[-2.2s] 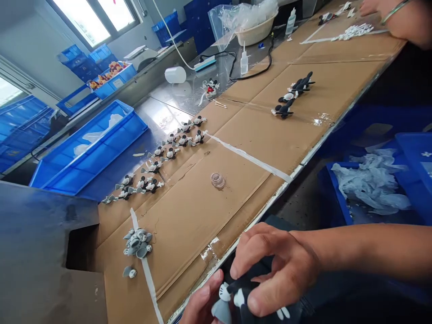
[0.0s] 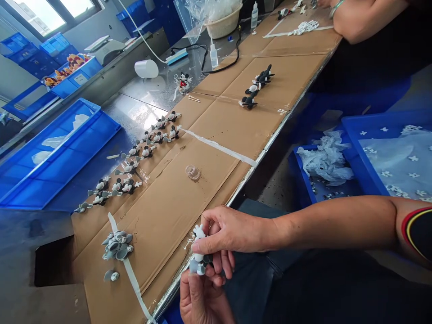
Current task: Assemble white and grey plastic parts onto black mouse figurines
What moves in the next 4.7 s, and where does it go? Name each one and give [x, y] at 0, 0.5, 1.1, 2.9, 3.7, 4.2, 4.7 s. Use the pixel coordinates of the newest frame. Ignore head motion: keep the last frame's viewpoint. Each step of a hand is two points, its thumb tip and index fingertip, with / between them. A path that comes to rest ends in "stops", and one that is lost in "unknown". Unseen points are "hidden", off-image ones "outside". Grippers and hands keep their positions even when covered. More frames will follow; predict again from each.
black mouse figurine with white gloves and grey cone: [200, 250] [202, 253] [200, 257] [203, 235] [210, 252] [209, 253] [214, 283]
left hand: [193, 273]/[202, 278] [185, 279]/[197, 282] [193, 278]/[188, 278] unknown
right hand: [182, 258]/[202, 242] [180, 240]/[208, 261] [198, 274]/[198, 253] [202, 244]/[196, 230] [204, 226]/[210, 281] [205, 233]/[207, 265] [232, 276]/[214, 279]

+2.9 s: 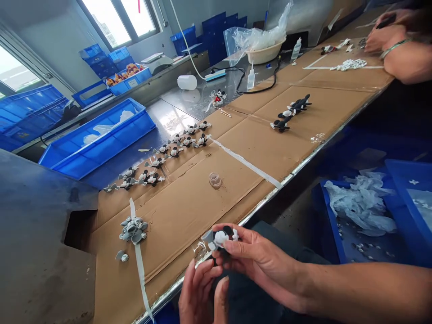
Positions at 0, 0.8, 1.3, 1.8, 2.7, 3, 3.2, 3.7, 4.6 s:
black mouse figurine with white gloves and grey cone: [222, 238] [226, 257] [224, 258] [229, 287] [246, 296] [248, 295] [250, 296] [250, 295] [255, 301]
right hand: [223, 246]/[214, 232] [221, 232]/[222, 286] [221, 239]/[219, 270] [248, 286]/[229, 284] outside/[237, 288] outside/[241, 291] outside/[244, 293] outside/[246, 293] outside/[252, 298]

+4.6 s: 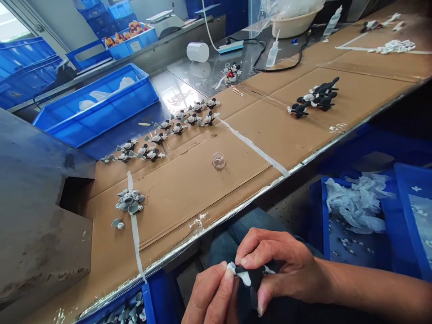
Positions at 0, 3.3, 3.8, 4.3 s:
black mouse figurine with white gloves and grey cone: [250, 277] [235, 250] [226, 253] [234, 226]
right hand: [253, 316]/[248, 274] [236, 240]/[232, 246] [238, 263]/[224, 262] [234, 222]/[232, 230]

